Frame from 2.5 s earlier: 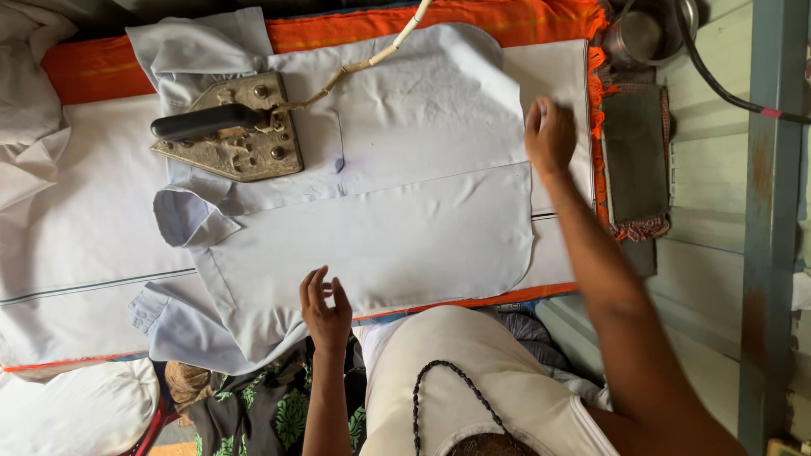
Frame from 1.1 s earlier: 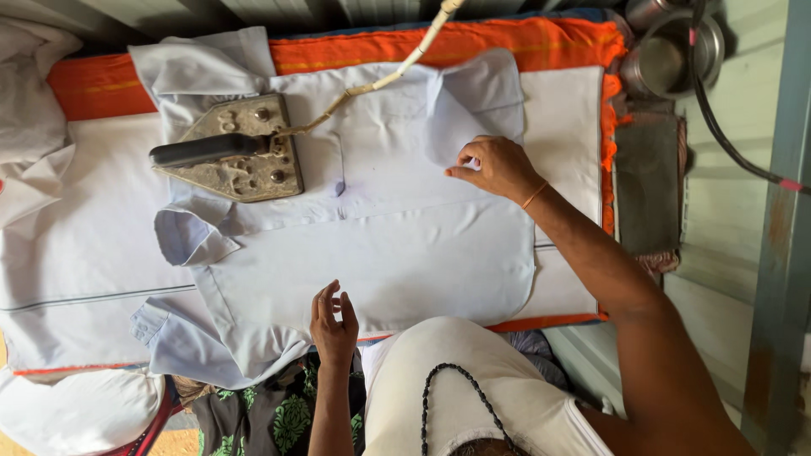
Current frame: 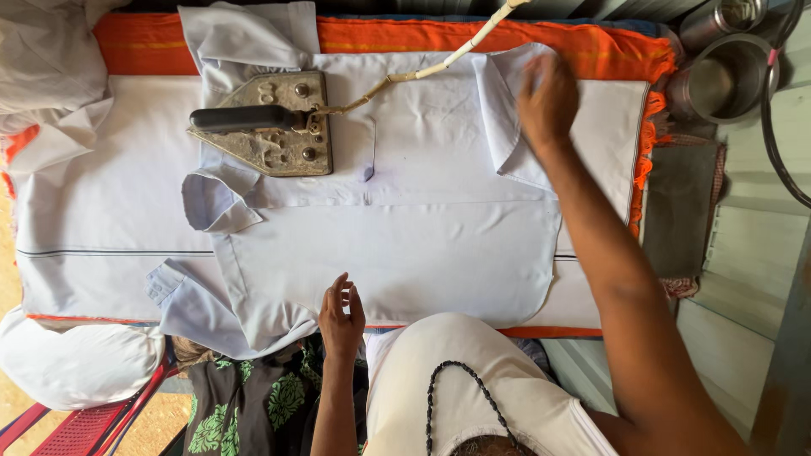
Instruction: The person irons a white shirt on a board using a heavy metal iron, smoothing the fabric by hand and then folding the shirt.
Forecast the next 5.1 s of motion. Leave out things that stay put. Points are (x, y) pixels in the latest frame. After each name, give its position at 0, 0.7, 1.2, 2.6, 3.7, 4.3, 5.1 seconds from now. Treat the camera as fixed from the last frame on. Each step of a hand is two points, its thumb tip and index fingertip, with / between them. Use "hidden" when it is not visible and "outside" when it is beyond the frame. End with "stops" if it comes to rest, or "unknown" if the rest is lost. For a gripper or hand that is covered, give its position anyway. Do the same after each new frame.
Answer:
heavy metal iron with black handle: (269, 124) (269, 124) (255, 140) (489, 110) (513, 135) (501, 196) (314, 211)
white collared shirt: (380, 203) (377, 217) (377, 217) (377, 217) (377, 217) (375, 193) (354, 221)
left hand: (353, 289)/(347, 274) (313, 256)/(303, 250) (240, 132)/(235, 131) (477, 104)/(479, 100) (479, 236)/(486, 220) (224, 185)/(220, 186) (236, 189)/(224, 173)
right hand: (527, 70)/(538, 64) (503, 107)/(497, 95) (503, 107)/(519, 74) (531, 189)/(538, 175) (504, 90)/(534, 86) (504, 181)/(525, 163) (324, 200)/(350, 183)

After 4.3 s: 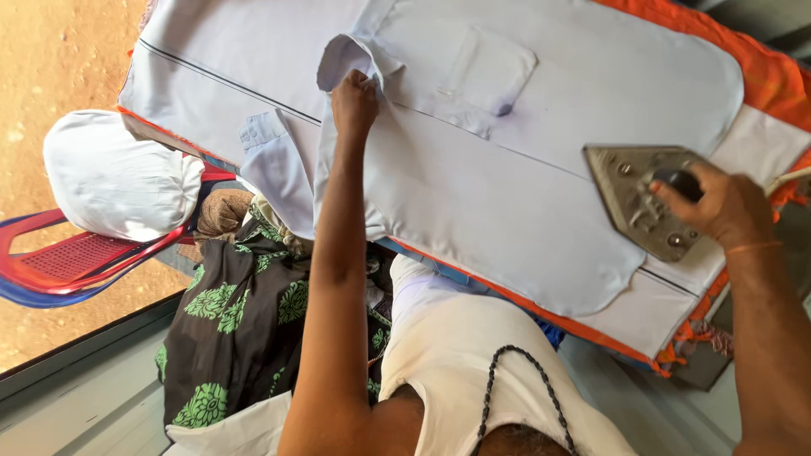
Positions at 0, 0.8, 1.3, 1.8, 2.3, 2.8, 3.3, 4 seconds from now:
heavy metal iron with black handle: (653, 196) (495, 126) (439, 95) (416, 80) (445, 66) (444, 51) stops
white collared shirt: (507, 152) (496, 163) (502, 155) (495, 152) (510, 156) (492, 127) (477, 115) (467, 127)
left hand: (369, 85)/(364, 85) (383, 92)/(382, 71) (387, 87)/(387, 86) (387, 89)/(392, 87) (385, 116)/(393, 102) (394, 217)/(394, 207) (388, 239)/(384, 226) (397, 237)/(395, 226)
right hand: (655, 186)/(682, 180) (484, 126)/(512, 123) (432, 82)/(466, 81) (429, 75)/(450, 70) (440, 102)/(452, 80) (574, 126)/(587, 126) (671, 83)/(656, 100) (666, 91)/(685, 82)

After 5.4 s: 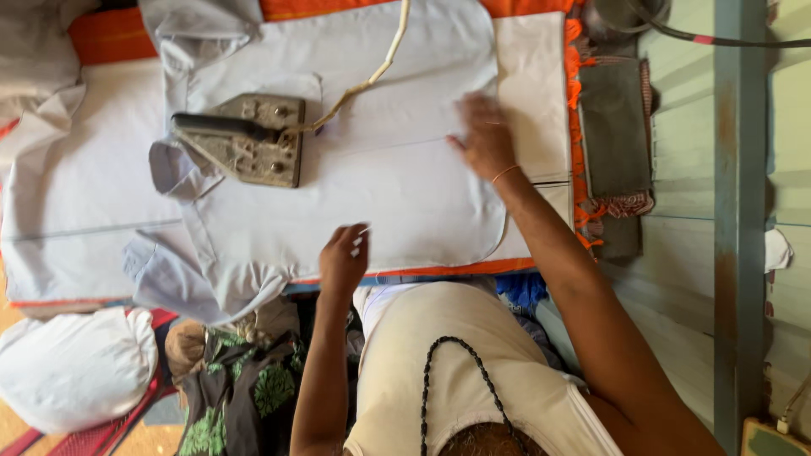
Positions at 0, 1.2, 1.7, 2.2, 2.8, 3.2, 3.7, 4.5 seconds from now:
heavy metal iron with black handle: (247, 138) (210, 175) (331, 158) (479, 130) (523, 246) (565, 245) (564, 172) (600, 188)
left hand: (364, 235)/(365, 228) (277, 325)/(273, 318) (282, 307)/(279, 301) (459, 260)/(467, 243) (410, 205)/(377, 175) (412, 207)/(379, 178) (441, 240)/(435, 207) (196, 166)/(189, 147)
right hand: (453, 128)/(464, 98) (202, 160)/(223, 150) (320, 147)/(337, 136) (486, 99)/(495, 109) (540, 241)/(537, 235) (605, 242)/(588, 252) (593, 143)/(586, 160) (493, 121)/(509, 125)

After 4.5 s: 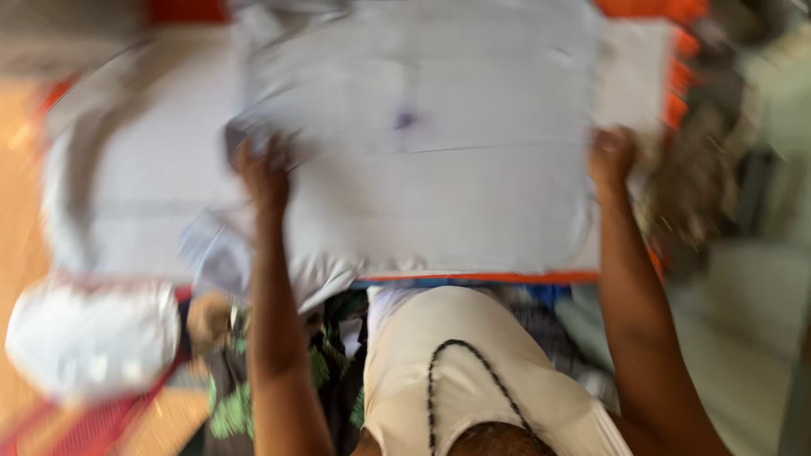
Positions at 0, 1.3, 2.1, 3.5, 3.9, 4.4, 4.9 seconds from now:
white collared shirt: (418, 149) outside (462, 61) (427, 176) (434, 174) (447, 177) (437, 176)
left hand: (277, 152)/(273, 133) (282, 97)/(268, 96) (253, 111)/(234, 106) (306, 268)/(283, 257) (299, 266)/(283, 257) (319, 255)/(293, 248) (367, 196)/(360, 190)
right hand: (582, 124)/(598, 128) outside outside (580, 248)/(579, 243) (583, 265)/(595, 254) (605, 194)/(610, 193) (603, 168)/(609, 154)

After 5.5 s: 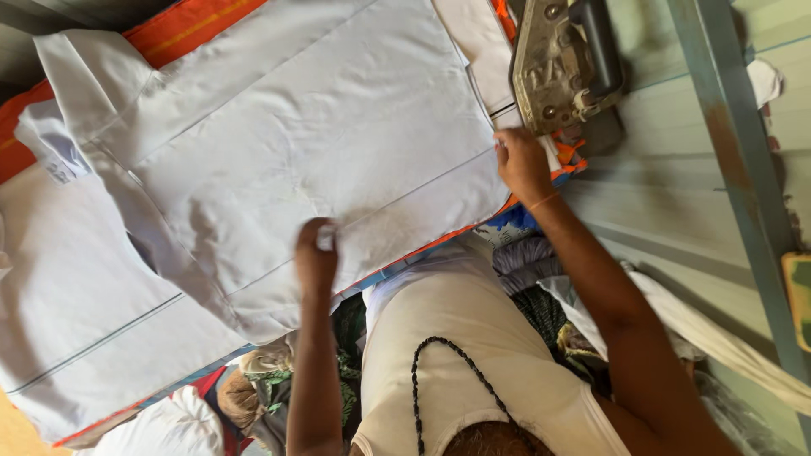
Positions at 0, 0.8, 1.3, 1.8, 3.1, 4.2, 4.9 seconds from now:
white collared shirt: (310, 158) (309, 169) (326, 152) (336, 155) (313, 154) (337, 122) (331, 125)
left hand: (332, 229)/(327, 221) (358, 222)/(362, 220) (225, 287)/(224, 285) (398, 240)/(392, 242) (321, 194)/(303, 188) (267, 82)/(262, 71) (293, 59)/(296, 59)
right hand: (498, 146)/(498, 138) (498, 152)/(492, 143) (465, 156)/(472, 118) (441, 219)/(454, 217) (422, 155)/(428, 116) outside outside

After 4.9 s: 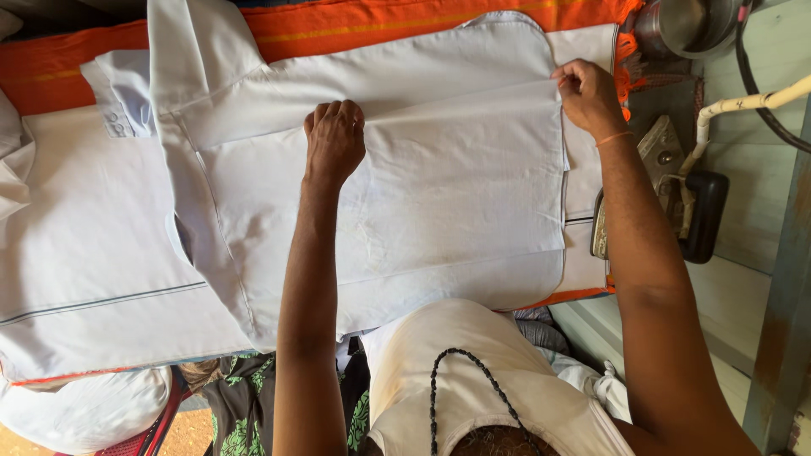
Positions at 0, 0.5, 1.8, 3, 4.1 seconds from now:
left hand: (356, 121)/(359, 121) (251, 144)/(195, 130) (338, 335)/(304, 323) (277, 350)/(285, 357) (336, 191)/(289, 178)
right hand: (564, 78)/(562, 74) (493, 94)/(506, 52) (625, 44)/(661, 18) (541, 211)/(541, 241) (642, 275)/(678, 262)

